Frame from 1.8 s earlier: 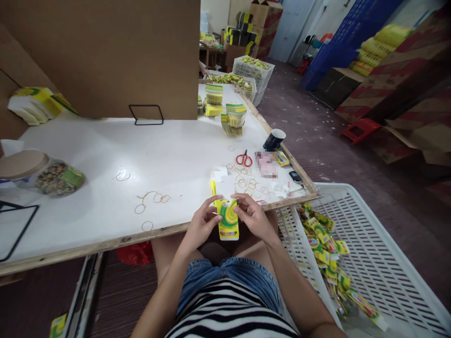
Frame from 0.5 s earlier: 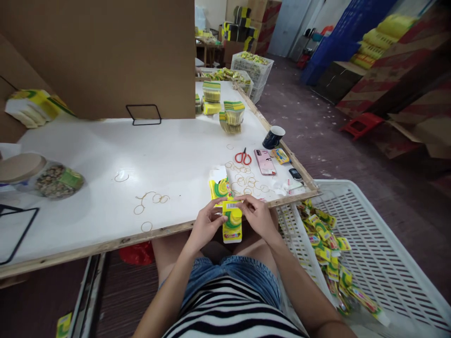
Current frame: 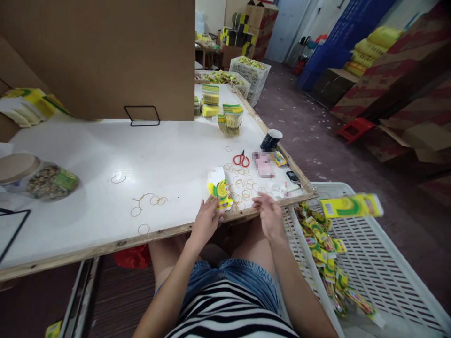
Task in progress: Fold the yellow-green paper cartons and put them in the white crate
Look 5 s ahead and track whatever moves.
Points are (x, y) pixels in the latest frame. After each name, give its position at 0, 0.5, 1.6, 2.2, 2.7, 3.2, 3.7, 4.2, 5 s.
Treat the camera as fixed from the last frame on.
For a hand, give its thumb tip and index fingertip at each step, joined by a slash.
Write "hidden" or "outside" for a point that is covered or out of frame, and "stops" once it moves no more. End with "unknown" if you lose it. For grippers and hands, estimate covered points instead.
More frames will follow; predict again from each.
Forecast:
yellow-green paper carton: (220, 189) (220, 190) (221, 206) (230, 218) (229, 216) (233, 221) (336, 193) hidden hidden
yellow-green paper carton: hidden hidden hidden hidden (222, 186) (222, 186) (222, 186) (219, 190) (218, 211)
left hand: (221, 211)/(223, 199) (218, 208)/(218, 198) (222, 212)/(208, 193) (227, 222)/(220, 196) (229, 219)/(226, 199) (230, 220)/(227, 200) (221, 210)/(222, 197) (217, 214)/(221, 200) (215, 209)/(220, 199)
right hand: (266, 195)/(259, 194) (232, 194)/(233, 195) (227, 210)/(230, 200) (235, 202)/(234, 194) (231, 211)/(228, 196) (236, 206)/(231, 198) (286, 199)/(282, 196) (227, 196)/(227, 194) (224, 208)/(223, 203)

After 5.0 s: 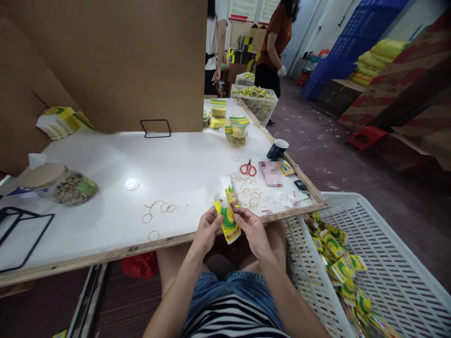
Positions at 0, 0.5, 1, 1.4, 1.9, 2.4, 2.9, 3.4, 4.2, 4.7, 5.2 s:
yellow-green paper carton: (228, 218) (228, 213) (235, 229) (237, 227) (237, 224) (244, 229) (365, 246) hidden hidden hidden hidden
yellow-green paper carton: hidden hidden hidden (228, 195) (228, 195) (228, 195) (228, 195) (231, 197) (236, 211) (237, 210) (247, 229)
left hand: (224, 216)/(228, 207) (227, 217)/(215, 199) (232, 230)/(227, 215) (234, 225)/(230, 209) (234, 225)/(233, 210) (242, 227)/(237, 210) (229, 221)/(230, 207) (225, 216)/(225, 203) (228, 216)/(232, 208) (232, 218)/(221, 200) (238, 233)/(233, 214)
right hand: (233, 216)/(231, 211) (235, 216)/(238, 208) (240, 216)/(237, 217) (252, 207)/(247, 203) (237, 221)/(237, 207) (245, 216)/(239, 208) (259, 204)/(257, 202) (241, 202)/(241, 200) (237, 217)/(236, 215) (239, 218)/(242, 211) (247, 217)/(242, 218)

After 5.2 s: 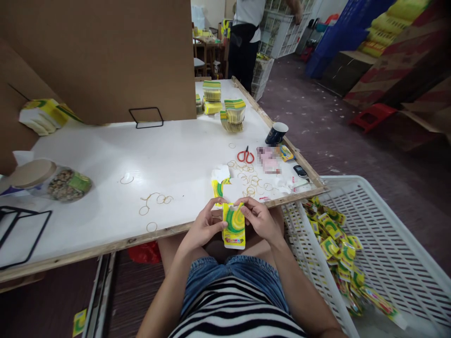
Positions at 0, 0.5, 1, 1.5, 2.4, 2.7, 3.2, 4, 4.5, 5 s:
yellow-green paper carton: (233, 223) (235, 224) (233, 216) (246, 209) hidden hidden hidden hidden hidden hidden
yellow-green paper carton: hidden (222, 184) (222, 184) (222, 184) (224, 190) (224, 189) (224, 206) (222, 210) (225, 227) (226, 217)
left hand: (230, 224)/(227, 204) (231, 222)/(229, 201) (231, 217)/(229, 199) (234, 212)/(232, 194) (223, 207)/(222, 193) (223, 207)/(223, 194) (215, 206)/(225, 200) (221, 215)/(210, 192) (222, 228)/(217, 208) (225, 219)/(220, 200)
right hand: (240, 207)/(235, 208) (244, 204)/(237, 201) (236, 208)/(237, 198) (261, 199)/(263, 193) (233, 192)/(232, 186) (233, 195)/(233, 190) (229, 203)/(231, 198) (226, 212)/(231, 195) (230, 212)/(229, 207) (240, 202)/(231, 202)

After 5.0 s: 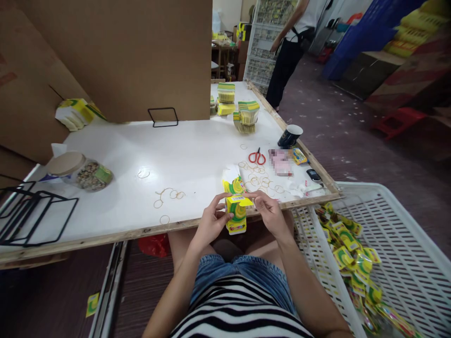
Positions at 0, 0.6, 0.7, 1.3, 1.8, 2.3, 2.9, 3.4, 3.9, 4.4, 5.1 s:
yellow-green paper carton: (233, 183) (233, 183) (233, 183) (235, 188) (236, 199) (234, 203) (239, 205) (243, 223) (241, 213) (242, 214) (357, 194)
left hand: (236, 215)/(232, 197) (239, 215)/(233, 196) (240, 215)/(234, 196) (235, 211)/(237, 198) (230, 198)/(235, 191) (232, 198)/(233, 195) (236, 209)/(230, 186) (241, 219)/(238, 207) (237, 210)/(236, 196) (240, 212)/(237, 194) (235, 203)/(236, 191)
right hand: (252, 199)/(243, 199) (242, 205)/(239, 196) (244, 202)/(241, 197) (247, 194)/(249, 190) (244, 201)/(246, 196) (238, 205)/(240, 208) (242, 209)/(248, 188) (249, 203)/(247, 208) (252, 202)/(246, 194) (244, 208)/(246, 195) (278, 190)/(276, 187)

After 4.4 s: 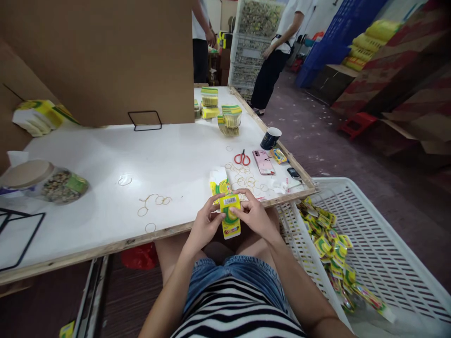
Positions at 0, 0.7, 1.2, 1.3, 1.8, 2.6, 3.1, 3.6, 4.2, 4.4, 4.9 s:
yellow-green paper carton: (230, 215) (328, 188) hidden hidden hidden hidden hidden hidden hidden hidden hidden
yellow-green paper carton: (220, 184) (220, 184) (221, 185) (222, 187) (224, 197) (226, 201) (236, 221) (234, 214) (235, 217) (237, 219) (322, 176)
left hand: (228, 213)/(225, 196) (224, 205)/(224, 193) (223, 208)/(225, 196) (221, 204)/(222, 194) (224, 204)/(229, 193) (224, 205)/(215, 185) (233, 218)/(227, 200) (231, 211)/(228, 196) (231, 212)/(228, 194) (232, 210)/(231, 198) (223, 201)/(221, 191)
right hand: (232, 209)/(233, 196) (262, 189)/(261, 186) (230, 190)/(231, 189) (233, 189)/(235, 187) (231, 197)/(230, 194) (231, 204)/(236, 187) (238, 202)/(237, 207) (240, 204)/(235, 197) (233, 208)/(234, 197) (240, 201)/(238, 196) (318, 194)/(318, 192)

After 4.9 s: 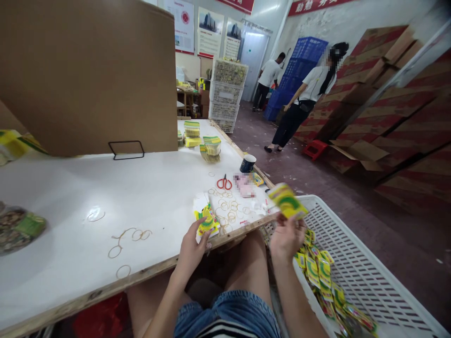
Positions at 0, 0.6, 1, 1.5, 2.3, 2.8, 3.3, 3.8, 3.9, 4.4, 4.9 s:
yellow-green paper carton: (206, 216) (206, 216) (206, 215) (201, 216) (192, 229) (189, 235) (192, 233) (196, 240) (198, 242) (208, 226) (213, 222)
left hand: (209, 230)/(207, 220) (205, 231)/(204, 221) (206, 234)/(206, 222) (207, 234)/(206, 220) (201, 231)/(211, 221) (203, 228)/(207, 221) (206, 231)/(195, 218) (208, 239)/(205, 220) (211, 242)/(208, 226) (215, 241)/(204, 220) (215, 238)/(212, 223)
right hand: (292, 216)/(292, 213) (253, 213)/(253, 213) (218, 220)/(218, 217) (213, 219)/(214, 219) (211, 231)/(211, 230) (211, 234)/(209, 233) (214, 230)/(216, 236) (218, 230)/(216, 220) (219, 230)/(217, 228) (220, 224)/(220, 210) (219, 232)/(216, 219)

